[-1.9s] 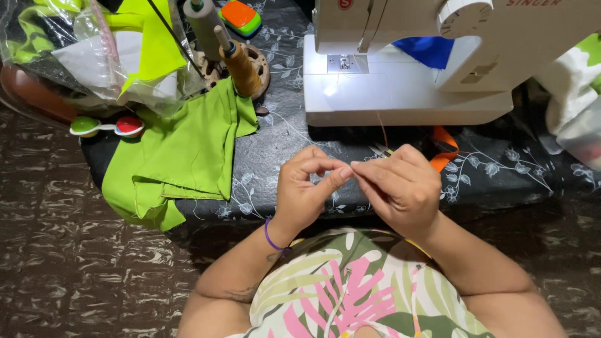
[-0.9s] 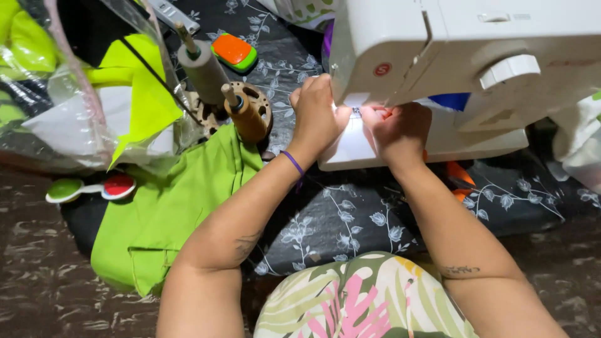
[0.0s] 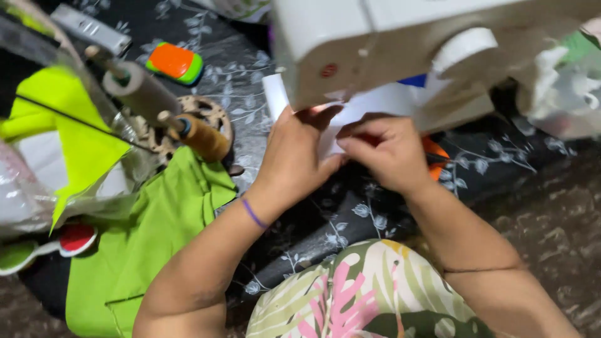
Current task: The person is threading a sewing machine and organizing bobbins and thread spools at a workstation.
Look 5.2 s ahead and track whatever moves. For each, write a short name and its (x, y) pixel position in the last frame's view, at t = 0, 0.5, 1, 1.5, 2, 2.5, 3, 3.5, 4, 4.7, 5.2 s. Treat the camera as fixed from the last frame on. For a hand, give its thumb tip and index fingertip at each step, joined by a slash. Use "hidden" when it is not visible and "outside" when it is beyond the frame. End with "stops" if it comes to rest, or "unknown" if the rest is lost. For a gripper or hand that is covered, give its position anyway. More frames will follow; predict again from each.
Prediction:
yellow thread snips: (397, 198) (397, 198) (393, 184) (373, 218) (360, 237) (362, 251) (368, 257) (373, 256) (384, 255) (379, 202) (379, 202)
orange ribbon: (434, 156) (434, 180) (414, 142) (414, 172) (404, 182) (402, 194) (403, 200) (404, 202) (400, 245) (337, 194) (399, 210)
golden sewing thread strand: hidden (341, 182) (334, 185) (329, 188) (333, 183) (341, 192) (342, 192) (339, 190) (337, 189) (343, 188) hidden
left hand: (344, 159)/(339, 112) (387, 247)/(394, 238) (309, 224)/(305, 209) (332, 236)/(334, 230) (341, 244)/(338, 237) (353, 259)/(340, 240) (359, 260)/(354, 249) (352, 255)/(350, 249) (350, 250)/(347, 246) (349, 248)/(346, 244) (290, 220)/(285, 204)
right hand: (338, 141)/(340, 136) (431, 274)/(429, 272) (402, 195)/(404, 179) (381, 223)/(367, 220) (359, 230)/(378, 247) (364, 238)/(383, 260) (373, 241)/(395, 265) (377, 242)/(396, 267) (385, 239)/(400, 262) (349, 237)/(332, 234) (361, 157)/(364, 156)

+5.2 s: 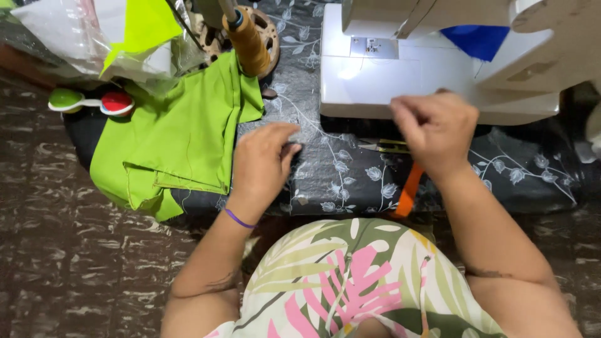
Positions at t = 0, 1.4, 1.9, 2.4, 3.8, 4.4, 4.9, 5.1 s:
orange ribbon: (409, 191) (391, 46) (390, 48) (389, 50) (371, 163) hidden hidden hidden
left hand: (300, 148)/(301, 130) (367, 34)/(354, 35) (355, 36)/(349, 37) (350, 36)/(346, 37) outside (330, 8)/outside outside outside
right hand: (389, 105)/(393, 107) (389, 49)/(388, 61) (389, 51)/(386, 58) (396, 51)/(390, 63) (391, 70)/(400, 62) (339, 151)/(339, 140) (357, 151)/(354, 147) (361, 154)/(357, 151)

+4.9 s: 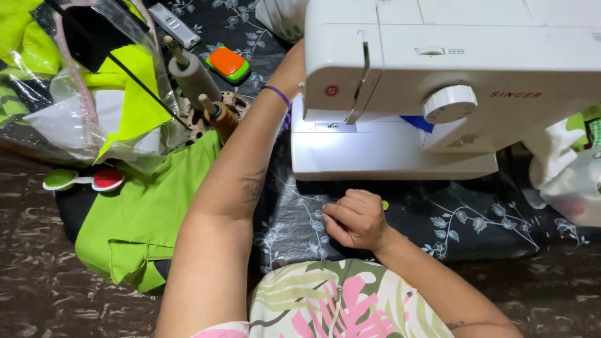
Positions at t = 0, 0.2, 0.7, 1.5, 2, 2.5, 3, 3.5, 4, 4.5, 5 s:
purple jar lid: (289, 43) (286, 37) (279, 21) (269, 222) (286, 235) (286, 226) (320, 289) (340, 248) (379, 276) (413, 225) (395, 223)
clear round plastic jar: hidden hidden (280, 50) (288, 237) (291, 235) (292, 232) (308, 302) (327, 253) (340, 263) (344, 254) (339, 251)
bundle of neon reflective and white strips: hidden hidden hidden hidden hidden hidden hidden hidden (337, 269) (337, 269) (333, 249)
left hand: (309, 45)/(318, 54) (310, 52)/(314, 60) (273, 41)/(268, 35) (271, 244)/(255, 234) (310, 257)/(256, 201) (311, 250)/(248, 195) (283, 312)/(308, 202) (341, 276)/(305, 189) (339, 303)/(334, 205) (342, 289)/(323, 209) (342, 283)/(330, 212)
right hand: (323, 216)/(321, 211) (326, 219)/(324, 215) (321, 222)/(323, 220) (321, 246)/(324, 194) (279, 265)/(287, 200) (280, 265)/(283, 210) (346, 314)/(289, 269) (336, 283)/(316, 215) (385, 304)/(353, 268) (408, 240)/(402, 196) (336, 266)/(330, 266)

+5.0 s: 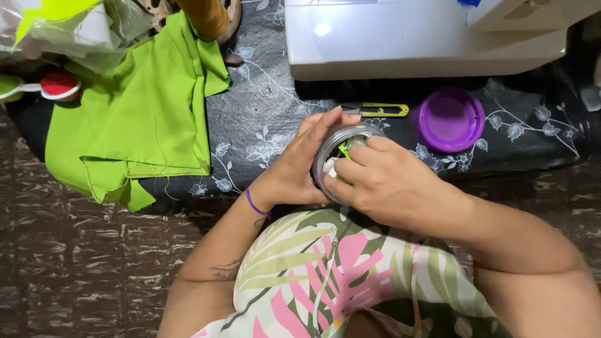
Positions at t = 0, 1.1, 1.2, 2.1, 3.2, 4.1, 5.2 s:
clear round plastic jar: (347, 161) (351, 160) (351, 160) (350, 160) (353, 161) (353, 160) (363, 149)
bundle of neon reflective and white strips: (342, 156) (345, 152) (344, 156) (339, 164) (366, 151) (403, 145) (356, 152)
left hand: (350, 196)/(338, 111) (351, 195)/(340, 107) (351, 194)/(339, 108) (350, 200)/(342, 108) (347, 194)/(346, 113) (348, 195)/(346, 117) (359, 193)/(351, 123)
right hand: (344, 178)/(337, 178) (379, 133)/(375, 141) (379, 130)/(376, 144) (365, 161)/(351, 153) (383, 157)/(371, 132) (429, 161)/(416, 120) (412, 158)/(463, 90)

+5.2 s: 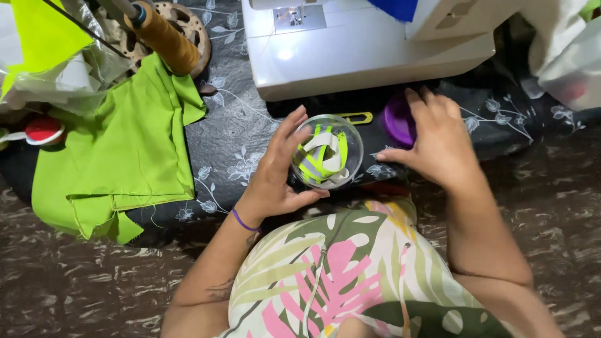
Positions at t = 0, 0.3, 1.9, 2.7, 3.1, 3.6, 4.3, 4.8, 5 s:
purple jar lid: (404, 119) (409, 116) (176, 23) outside hidden hidden hidden hidden hidden
clear round plastic jar: (326, 152) (326, 154) (224, 83) outside hidden hidden hidden hidden hidden
square translucent notions tub: (575, 73) (575, 73) (600, 63) (403, 176) (353, 168) (352, 173) (354, 177) stops
bunch of sewing notions and cards: hidden hidden hidden (345, 165) (345, 165) (345, 165) (361, 158) (359, 166) (351, 165)
left hand: (330, 193)/(310, 129) (333, 196)/(289, 110) (249, 54)/(131, 38) outside unknown
right hand: (379, 157)/(412, 91) (390, 150)/(420, 88) (582, 90)/outside (433, 212)/(434, 204) (381, 199)/(381, 197) (382, 203)/(382, 196) (380, 208)/(379, 201) (384, 206)/(379, 199) (385, 207)/(378, 199)

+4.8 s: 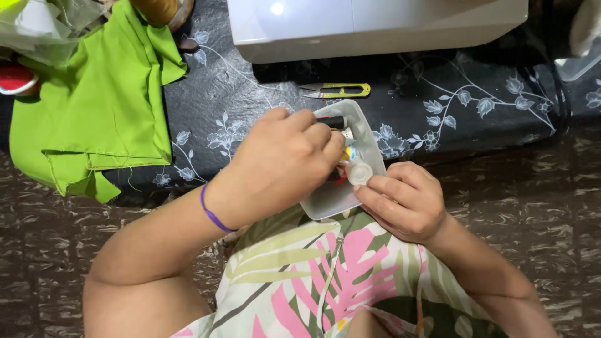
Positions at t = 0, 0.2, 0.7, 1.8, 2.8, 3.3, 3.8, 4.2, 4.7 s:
bunch of sewing notions and cards: (342, 150) (333, 150) (323, 134) (315, 118) (319, 150) (334, 144) (331, 153) stops
small green thread spool: hidden hidden (314, 168) (312, 166) outside (587, 141) (567, 139) hidden hidden
left hand: (330, 147)/(320, 153) (314, 161)/(328, 132) (302, 158)/(319, 106) (305, 132)/(309, 89) (306, 173)/(313, 137) (324, 178)/(330, 167) (312, 150)/(302, 114) (255, 35)/outside (251, 27)/outside
right hand: (363, 199)/(360, 190) (364, 199)/(359, 190) (357, 196)/(358, 183) (328, 238)/(345, 183) (598, 148)/outside outside (568, 150)/(588, 138) (400, 98)/(393, 96) (348, 51)/(352, 49)

